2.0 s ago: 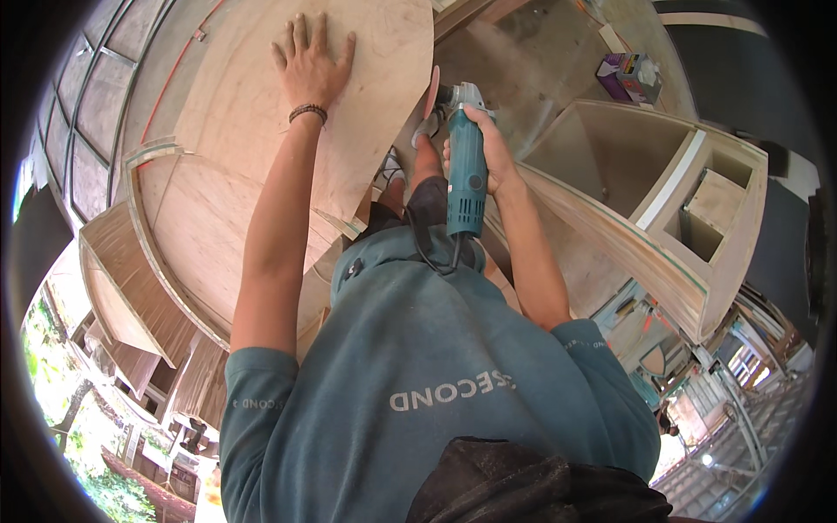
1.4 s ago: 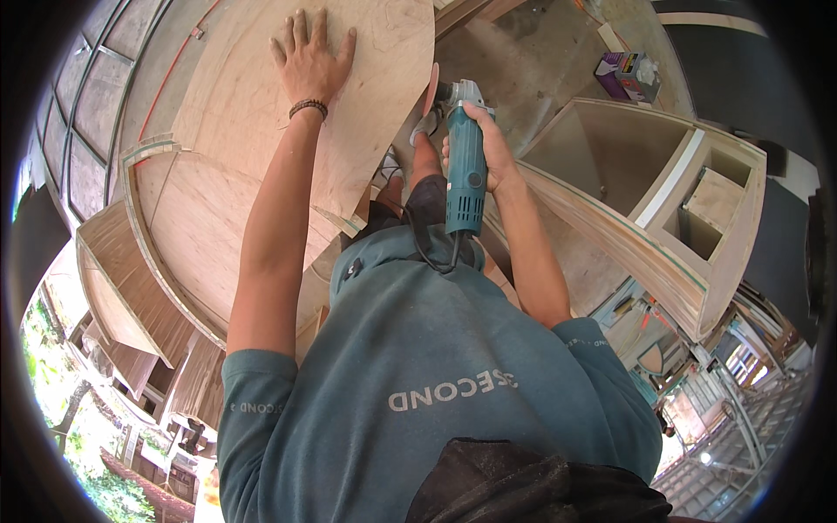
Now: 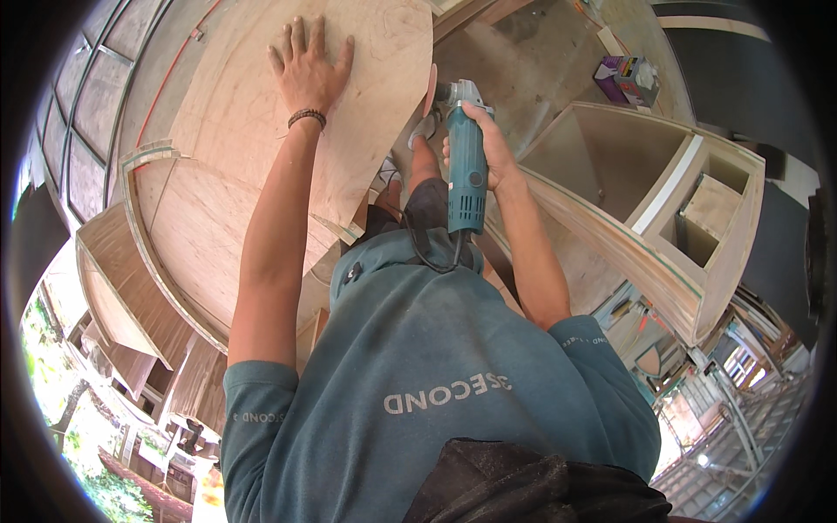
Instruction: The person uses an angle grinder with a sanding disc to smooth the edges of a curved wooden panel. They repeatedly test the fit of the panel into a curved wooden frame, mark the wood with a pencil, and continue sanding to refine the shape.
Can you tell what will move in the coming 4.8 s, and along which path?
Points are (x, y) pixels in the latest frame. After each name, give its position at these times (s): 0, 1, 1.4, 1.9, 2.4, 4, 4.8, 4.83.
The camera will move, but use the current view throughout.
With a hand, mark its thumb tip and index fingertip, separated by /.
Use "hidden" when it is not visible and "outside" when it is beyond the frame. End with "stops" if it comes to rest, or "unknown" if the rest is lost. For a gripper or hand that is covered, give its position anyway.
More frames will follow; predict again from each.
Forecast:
teal angle grinder with sanding disc: (467, 154) (473, 138) (476, 131) (479, 121) (482, 115) (487, 87) (489, 81) (489, 80)
right hand: (468, 103)/(452, 127) (472, 87)/(455, 113) (472, 79)/(457, 105) (475, 68)/(461, 94) (476, 63)/(462, 89) (477, 37)/(465, 67) stops

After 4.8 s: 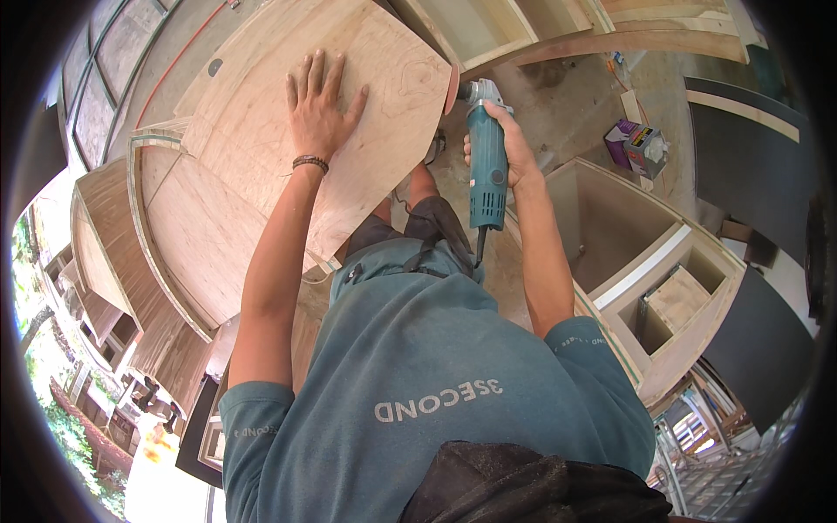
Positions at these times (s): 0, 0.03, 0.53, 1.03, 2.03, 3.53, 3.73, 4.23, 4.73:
teal angle grinder with sanding disc: (488, 153) (488, 153) (490, 151) (488, 152) (483, 161) (473, 178) (474, 180) (483, 184) (537, 203)
right hand: (490, 103)/(473, 126) (490, 102)/(473, 126) (491, 100)/(474, 124) (490, 102)/(473, 124) (487, 111)/(469, 132) (482, 128)/(463, 146) (483, 130)/(462, 148) (498, 136)/(474, 153) (571, 163)/(537, 168)

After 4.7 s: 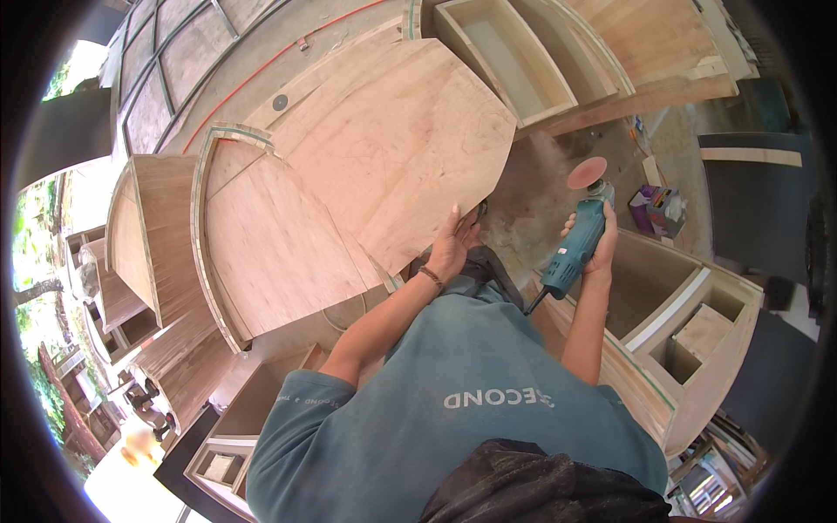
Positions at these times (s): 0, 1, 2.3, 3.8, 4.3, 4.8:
teal angle grinder with sanding disc: (582, 237) (575, 261) (542, 252) (546, 244) stops
left hand: (455, 209)/(468, 207) (331, 228)/(334, 222) (356, 149)/(327, 130) unknown
right hand: (608, 201)/(581, 207) (605, 229)/(578, 232) (549, 213)/(530, 230) (540, 205)/(531, 228) stops

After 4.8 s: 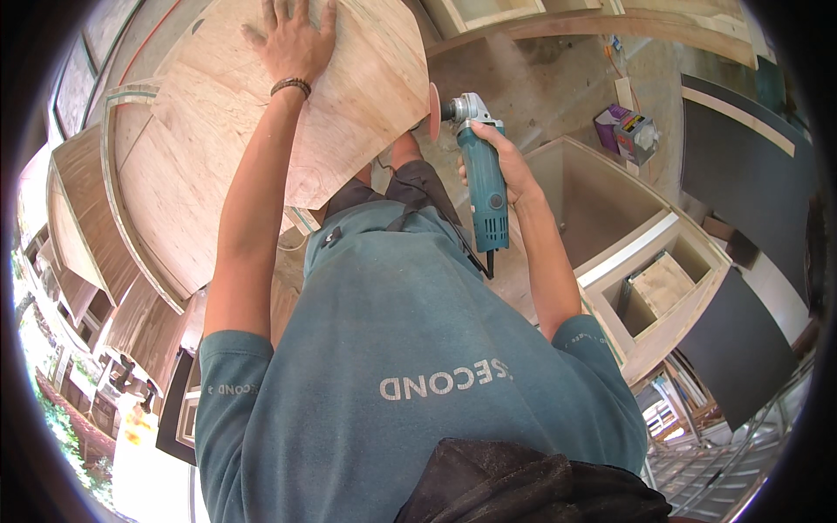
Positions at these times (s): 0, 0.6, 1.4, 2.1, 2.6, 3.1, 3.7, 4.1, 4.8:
teal angle grinder with sanding disc: (484, 170) (486, 159) (488, 144) (490, 133) (491, 123) (492, 113) (492, 101) (492, 92) (492, 80)
right hand: (477, 123)/(466, 147) (479, 112)/(466, 137) (479, 95)/(468, 121) (478, 84)/(469, 111) (477, 75)/(467, 102) (477, 65)/(468, 95) (475, 53)/(468, 81) (473, 44)/(465, 72) (469, 33)/(465, 63)

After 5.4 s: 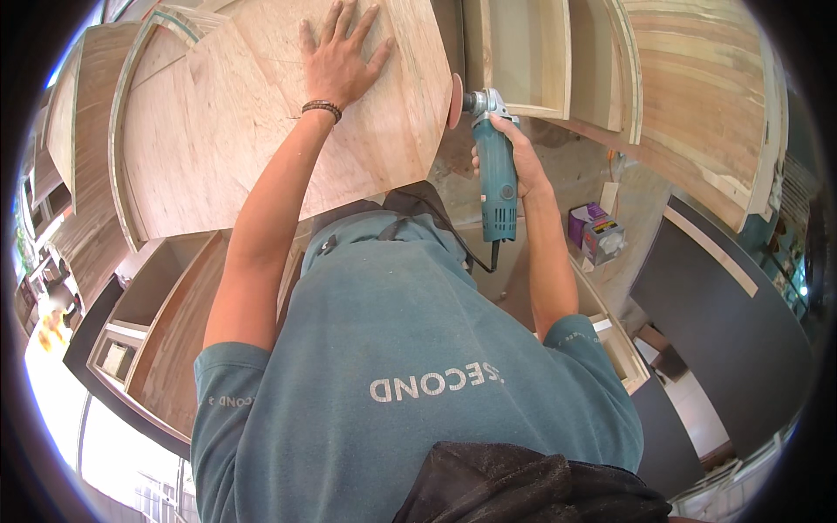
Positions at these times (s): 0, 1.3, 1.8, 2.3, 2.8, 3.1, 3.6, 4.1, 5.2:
teal angle grinder with sanding disc: (497, 163) (506, 153) (521, 156) (384, 153) (195, 191) (177, 188) (185, 170) (178, 180) (178, 188)
curved plywood panel: hidden (320, 92) (322, 84) (322, 84) (322, 84) (333, 70) (352, 62) (481, 104) (522, 105)
right hand: (496, 115)/(480, 138) (500, 105)/(487, 132) (544, 106)/(513, 107) (393, 103)/(377, 93) (240, 192)/(252, 162) (413, 170)/(430, 173) (446, 157)/(422, 144) (598, 248)/(591, 212) (610, 189)/(643, 201)

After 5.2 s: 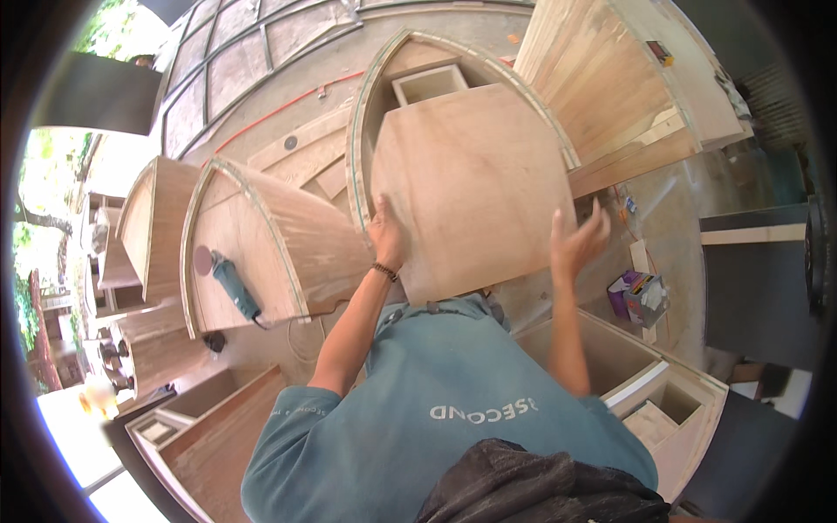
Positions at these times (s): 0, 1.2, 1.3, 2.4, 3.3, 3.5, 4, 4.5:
curved plywood panel: (473, 187) (463, 150) (464, 150) (456, 145) (456, 147) (455, 147) (460, 140) (458, 140)
left hand: (382, 193)/(396, 219) (415, 193)/(395, 164) (417, 195)/(398, 164) (406, 233)/(409, 185) (404, 237)/(401, 194) (405, 235)/(401, 193) (404, 228)/(395, 191) (403, 227)/(391, 191)
right hand: (556, 209)/(593, 202) (550, 175)/(528, 171) (550, 175)/(528, 170) (531, 178)/(507, 199) (522, 181)/(503, 200) (520, 183)/(502, 202) (515, 178)/(507, 198) (537, 174)/(537, 180)

